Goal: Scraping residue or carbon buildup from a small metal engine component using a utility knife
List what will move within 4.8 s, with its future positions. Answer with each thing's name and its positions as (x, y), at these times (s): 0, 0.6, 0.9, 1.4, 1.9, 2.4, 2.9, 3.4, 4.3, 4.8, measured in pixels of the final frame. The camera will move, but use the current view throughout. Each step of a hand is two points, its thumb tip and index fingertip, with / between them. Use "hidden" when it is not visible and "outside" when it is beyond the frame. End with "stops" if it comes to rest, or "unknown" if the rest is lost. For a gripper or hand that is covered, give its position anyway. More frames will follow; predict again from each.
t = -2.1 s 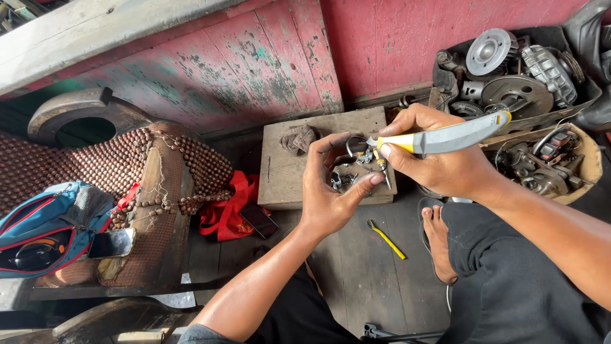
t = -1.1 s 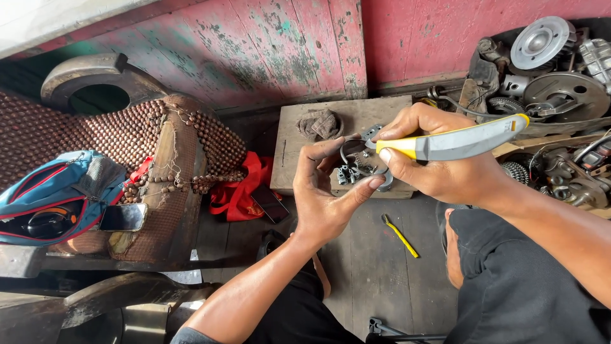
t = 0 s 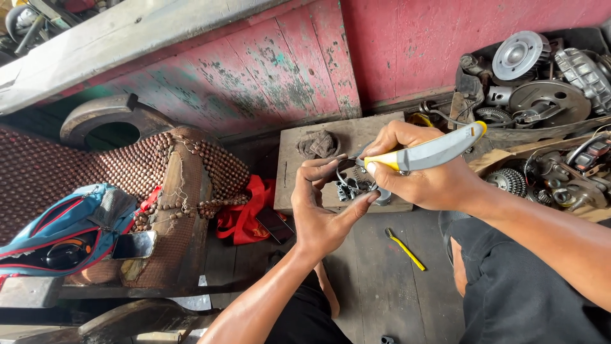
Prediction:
yellow and gray utility knife: (426, 155) (427, 151) (428, 154) (431, 151) (439, 155) (435, 158) (447, 151) (439, 151) (442, 149) (448, 150)
thin metal ring: (354, 176) (356, 174) (356, 174) (355, 171) (360, 173) (359, 172) (366, 168) stops
left hand: (374, 197)/(333, 167) (376, 195)/(336, 163) (375, 196)/(334, 164) (374, 193)/(335, 159) (381, 193)/(343, 153) (381, 189)/(342, 157) (386, 185)/(346, 148) (386, 185)/(345, 150) (383, 186)/(343, 152) (384, 186)/(340, 154)
right hand: (374, 165)/(376, 159) (378, 161)/(376, 155) (379, 163)/(376, 156) (379, 162)/(377, 154) (387, 166)/(386, 157) (385, 167)/(383, 157) (394, 158)/(395, 149) stops

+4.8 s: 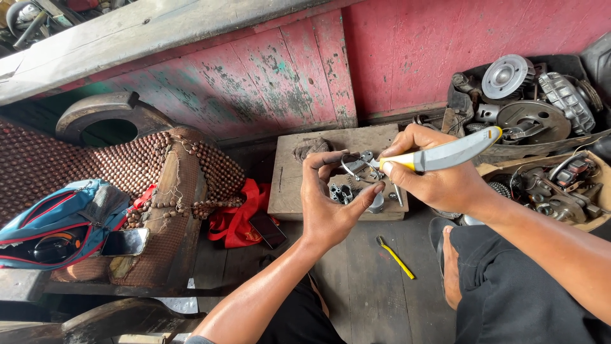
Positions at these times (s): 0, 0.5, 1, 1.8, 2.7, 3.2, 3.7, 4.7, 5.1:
yellow and gray utility knife: (440, 157) (439, 157) (433, 156) (425, 161) (426, 160) (431, 158) stops
left hand: (379, 188)/(339, 157) (381, 188)/(341, 160) (374, 192)/(338, 165) (369, 195)/(336, 169) (373, 195)/(338, 166) (370, 197)/(337, 167) (367, 195)/(338, 166) (367, 198)/(339, 163) (373, 201)/(341, 164)
right hand: (387, 163)/(388, 157) (386, 165)/(386, 156) (380, 167)/(378, 156) (373, 169)/(375, 163) (377, 166)/(376, 158) (380, 165)/(381, 159) (378, 166)/(379, 159) (381, 172)/(381, 163) (383, 171)/(382, 161)

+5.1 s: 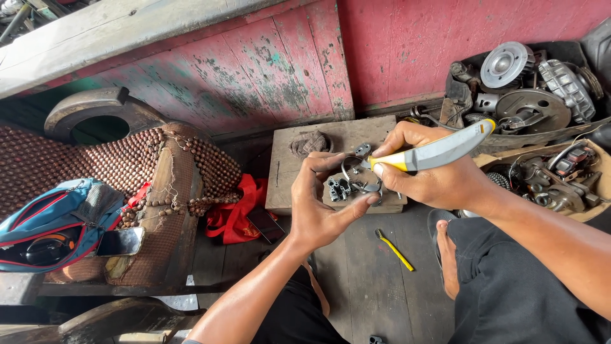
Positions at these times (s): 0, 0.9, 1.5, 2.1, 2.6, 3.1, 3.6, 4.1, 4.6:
yellow and gray utility knife: (432, 155) (439, 156) (442, 131) (450, 159) (455, 174) (439, 181) (434, 188) (437, 188) (440, 184)
thin metal ring: (359, 175) (358, 177) (360, 168) (354, 152) (360, 155) (364, 168) (366, 169) (367, 174) (370, 173)
left hand: (372, 197)/(338, 160) (374, 201)/(349, 154) (359, 183)/(357, 139) (352, 165)/(355, 126) (357, 167)/(365, 131) (358, 182)/(359, 131) (363, 187)/(358, 131) (366, 194)/(358, 129) (370, 195)/(357, 128)
right hand: (382, 166)/(381, 156) (372, 170)/(382, 165) (392, 149)/(401, 170) (398, 167)/(404, 157) (402, 176)/(401, 163) (391, 181)/(384, 164) (386, 187)/(375, 171) (387, 188)/(381, 169) (392, 177)/(386, 161)

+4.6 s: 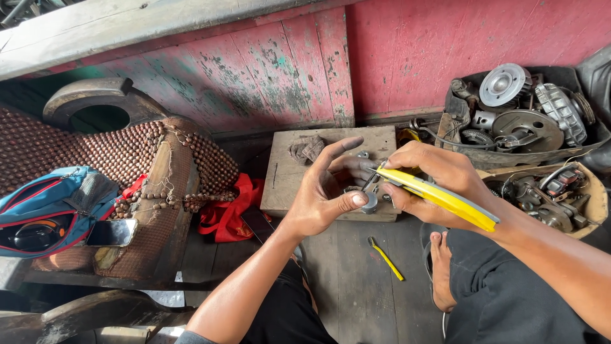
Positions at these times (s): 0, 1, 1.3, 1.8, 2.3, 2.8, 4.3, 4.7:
yellow and gray utility knife: (436, 195) (424, 197) (419, 203) (429, 200) (429, 201) (422, 210) (424, 218) (424, 216)
thin metal ring: (369, 181) (355, 180) (354, 180) (357, 179) (357, 180) (354, 181) (355, 189) (352, 188)
left hand: (368, 202)/(359, 135) (355, 199)/(360, 150) (352, 197)/(358, 159) (349, 188)/(362, 161) (346, 191)/(362, 168) (346, 190)/(361, 166) (342, 212)/(343, 139) (340, 213)/(339, 138)
right hand: (390, 185)/(385, 169) (379, 187)/(374, 170) (377, 193)/(369, 176) (385, 190)/(378, 172) (384, 188)/(382, 172) (376, 197)/(374, 182) (377, 201)/(377, 188) (379, 202)/(376, 181)

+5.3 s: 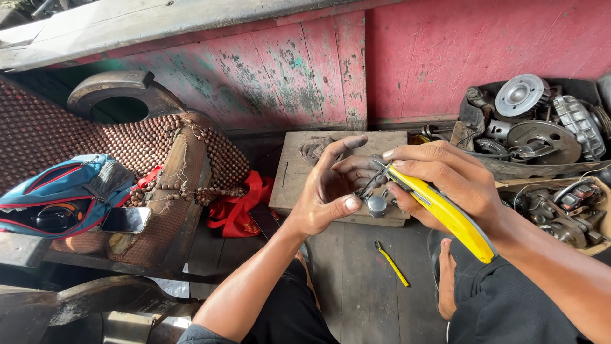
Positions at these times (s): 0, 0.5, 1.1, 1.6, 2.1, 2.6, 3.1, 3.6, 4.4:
yellow and gray utility knife: (440, 206) (442, 208) (438, 209) (434, 217) (437, 214) (431, 220) (435, 216) (444, 214) (437, 210)
left hand: (360, 205)/(364, 137) (361, 202)/(382, 164) (343, 201)/(373, 162) (344, 204)/(372, 164) (344, 202)/(374, 167) (347, 198)/(378, 166) (347, 204)/(370, 142) (354, 193)/(364, 129) (345, 197)/(357, 127)
right hand: (393, 191)/(392, 169) (393, 186)/(399, 168) (389, 190)/(394, 173) (382, 199)/(386, 183) (386, 194)/(393, 179) (383, 199)/(388, 183) (387, 196)/(392, 179) (396, 191)/(403, 176) (389, 190)/(394, 171)

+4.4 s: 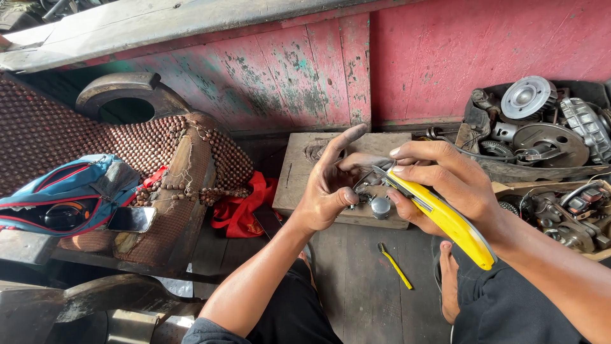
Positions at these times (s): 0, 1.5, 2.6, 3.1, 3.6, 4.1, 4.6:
yellow and gray utility knife: (441, 211) (451, 207) (456, 210) (464, 189) (464, 208) (461, 213) (462, 218)
thin metal ring: (369, 178) (389, 187) (378, 186) (377, 189) (376, 190) (377, 191) (377, 195)
left hand: (349, 198)/(362, 128) (383, 216)/(390, 158) (384, 221)/(378, 160) (384, 223)/(385, 160) (380, 220)/(384, 162) (382, 223)/(386, 163) (382, 224)/(388, 168)
right hand: (393, 191)/(399, 172) (402, 186)/(407, 172) (402, 193)/(398, 175) (409, 186)/(407, 166) (402, 193)/(406, 173) stops

